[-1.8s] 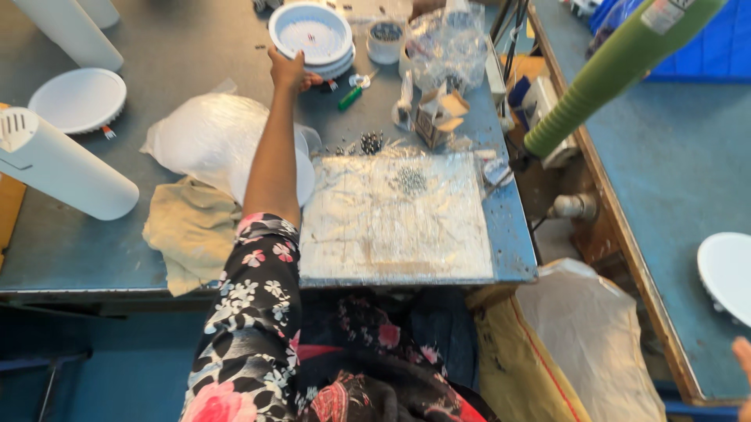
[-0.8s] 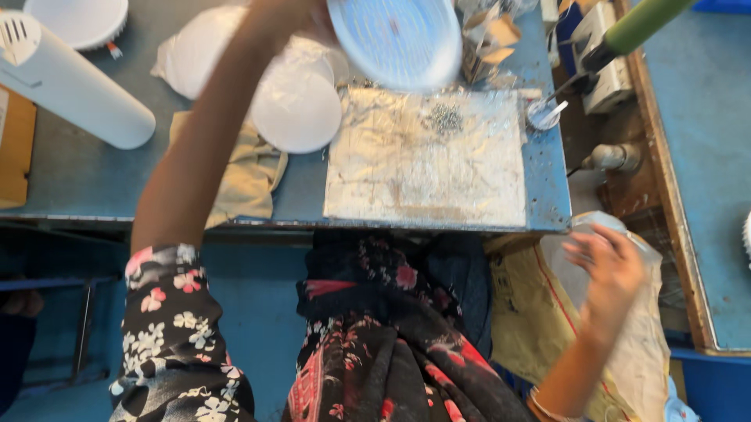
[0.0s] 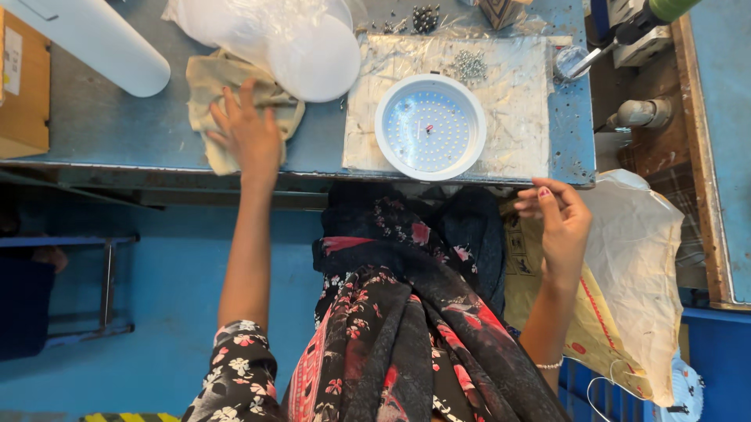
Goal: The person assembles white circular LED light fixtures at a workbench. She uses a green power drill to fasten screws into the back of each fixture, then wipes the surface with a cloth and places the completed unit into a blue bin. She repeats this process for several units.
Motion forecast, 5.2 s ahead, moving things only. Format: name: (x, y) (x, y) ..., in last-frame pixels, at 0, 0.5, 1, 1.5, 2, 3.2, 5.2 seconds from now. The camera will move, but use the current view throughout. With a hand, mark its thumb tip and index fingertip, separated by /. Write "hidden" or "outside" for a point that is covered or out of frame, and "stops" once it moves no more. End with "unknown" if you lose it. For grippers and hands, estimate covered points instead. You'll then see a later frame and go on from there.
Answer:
beige cloth: (241, 108) (330, 174) (377, 164) (385, 125) (423, 184) (414, 185) (212, 114)
left hand: (268, 108)/(256, 86) (286, 156)/(286, 156) (347, 179)/(346, 116) (365, 97)/(369, 107) (398, 106)/(387, 116) (408, 210)/(393, 131) (342, 81)/(304, 30)
right hand: (542, 189)/(532, 181) (385, 204)/(401, 148) (376, 190)/(383, 153) (380, 160)/(378, 121) (430, 213)/(424, 194) (405, 207)/(407, 174) unknown

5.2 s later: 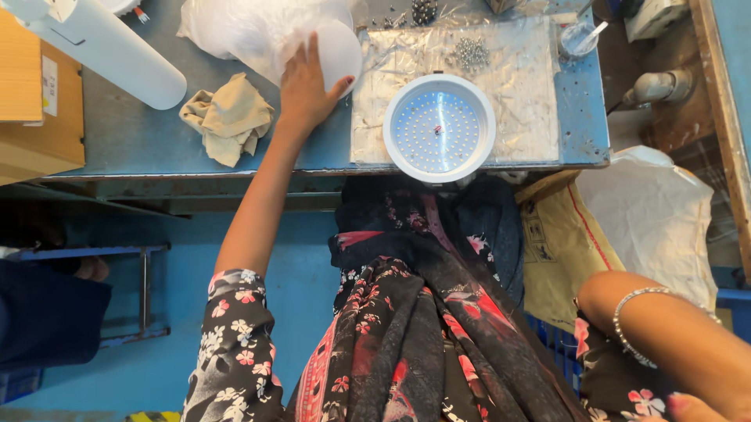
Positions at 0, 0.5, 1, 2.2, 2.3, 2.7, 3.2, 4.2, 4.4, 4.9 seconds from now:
white round LED fixture housing: (439, 129) (439, 129) (439, 129) (439, 129) (439, 129) (438, 128) (448, 133) (456, 130) (456, 127) (453, 115)
white diffuser disc: (329, 59) (309, 64) (354, 59) (457, 174) (456, 172) (486, 170) (483, 186) (446, 164) (446, 161) (448, 130)
left hand: (349, 80)/(310, 34) (310, 55)/(251, 13) (334, 74)/(333, 45) (436, 186)/(442, 174) (437, 185)/(444, 172) (419, 109)/(401, 82) (439, 112)/(417, 103) (439, 147)/(443, 127) (440, 144)/(443, 124) (447, 134)/(454, 80)

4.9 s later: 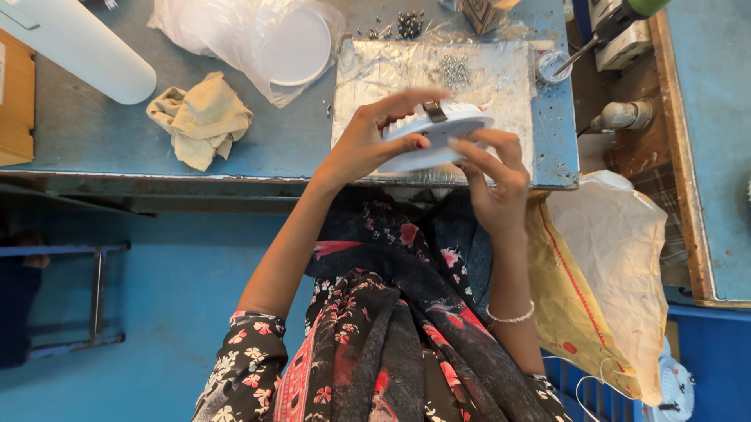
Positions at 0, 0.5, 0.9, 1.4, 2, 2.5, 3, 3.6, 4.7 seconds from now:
white round LED fixture housing: (437, 131) (427, 115) (421, 116) (416, 111) (404, 128) (429, 149) (429, 165) (431, 174) (432, 173)
white diffuser disc: (432, 148) (421, 132) (417, 133) (411, 133) (404, 130) hidden hidden hidden hidden
left hand: (430, 150)/(439, 97) (427, 143)/(431, 91) (422, 137)/(422, 88) (417, 126)/(418, 89) (371, 113)/(366, 81) (426, 168)/(424, 92) (425, 178)/(445, 126) (433, 193)/(430, 118) (422, 190)/(429, 156)
right hand: (458, 162)/(456, 142) (441, 129)/(447, 106) (436, 128)/(440, 105) (430, 121)/(434, 100) (450, 155)/(440, 143) (434, 166)/(438, 128) (438, 157)/(440, 148) (439, 141)/(440, 157) (467, 121)/(456, 138)

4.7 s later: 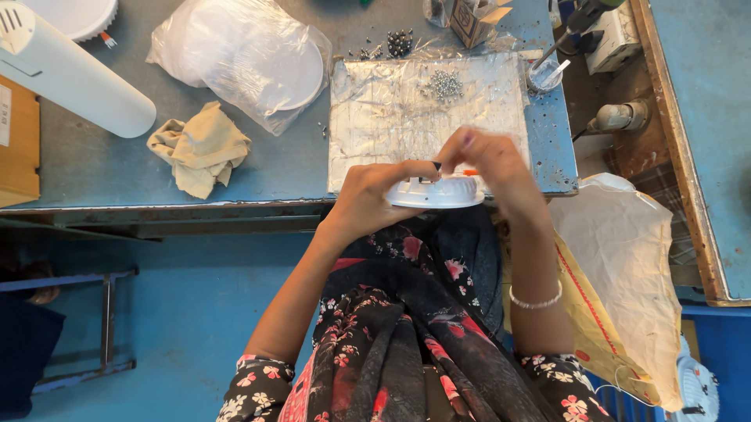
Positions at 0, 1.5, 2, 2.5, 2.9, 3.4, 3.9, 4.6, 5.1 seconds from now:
white round LED fixture housing: (434, 191) (432, 192) (440, 186) (439, 184) (437, 185) (439, 185) (441, 185) (415, 158) (409, 138)
green power screwdriver: (593, 12) (593, 12) (593, 12) (623, 98) (643, 152) (599, 214) (579, 213) (629, 94) (635, 9)
left hand: (425, 207)/(430, 174) (447, 200)/(447, 172) (446, 195)/(448, 164) (438, 198)/(442, 167) (436, 199)/(440, 168) (442, 197)/(444, 167) (445, 197)/(447, 169) (421, 174)/(391, 110) (357, 141)/(356, 116)
right hand: (466, 138)/(455, 155) (456, 198)/(451, 195) (463, 180)/(460, 165) unknown

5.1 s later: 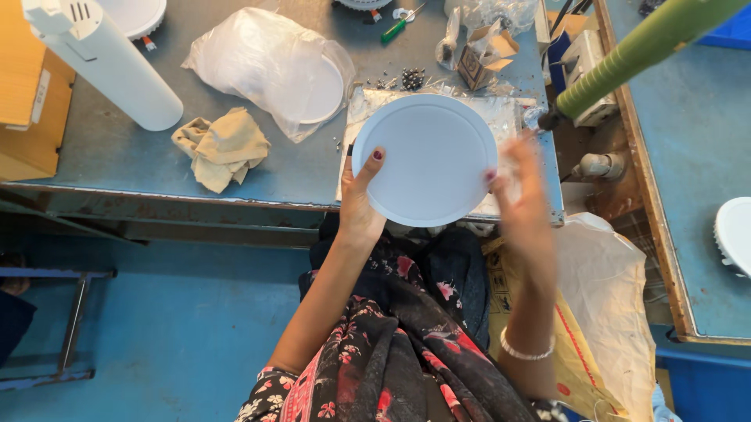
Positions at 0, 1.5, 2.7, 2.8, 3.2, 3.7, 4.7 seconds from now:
white round LED fixture housing: (424, 159) (425, 212) (431, 203) (432, 202) (432, 202) (422, 204) (427, 195)
left hand: (377, 157)/(376, 135) (423, 220)/(429, 189) (421, 211)/(425, 193) (421, 212)/(424, 194) (422, 211)/(425, 193) (428, 209)/(426, 191) (437, 199)/(433, 175)
right hand: (502, 167)/(535, 134) (447, 177)/(446, 189) (456, 132)/(459, 129) (459, 134)/(462, 132) (469, 131)/(469, 126) (440, 207)/(433, 204) (440, 198)/(438, 197)

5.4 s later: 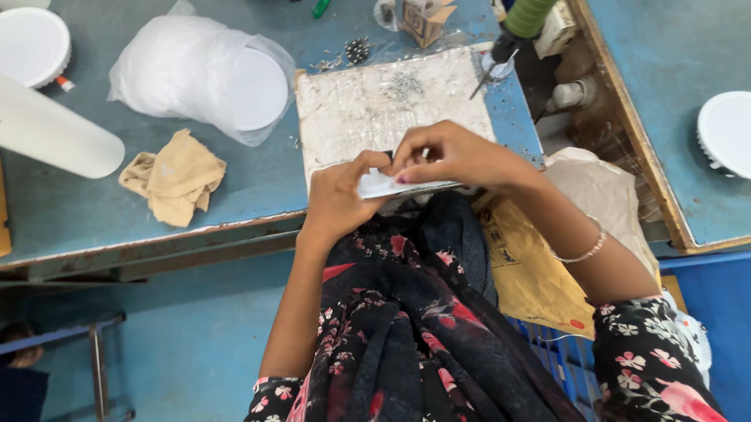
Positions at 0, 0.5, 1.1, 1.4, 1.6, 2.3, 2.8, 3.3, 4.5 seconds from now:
white round LED fixture housing: (397, 182) (401, 176) (406, 180) (404, 180) (406, 180) (407, 177) (406, 169) (375, 157) (750, 127)
green power screwdriver: (526, 19) (551, 7) (570, 138) (559, 132) (559, 133) (541, 151) (534, 160) (584, 24) hidden
left hand: (396, 186)/(385, 164) (397, 188)/(389, 169) (405, 189)/(398, 177) (404, 189)/(399, 177) (404, 190)/(400, 177) (410, 183)/(401, 169) (413, 176)/(399, 153) (376, 167)/(359, 130) (388, 164)/(390, 150)
right hand: (408, 177)/(403, 171) outside (707, 99)/(628, 115) (730, 127)/(607, 114) (723, 116)/(610, 117) (632, 139)/(601, 118) (602, 135)/(559, 123) outside/(582, 1) outside

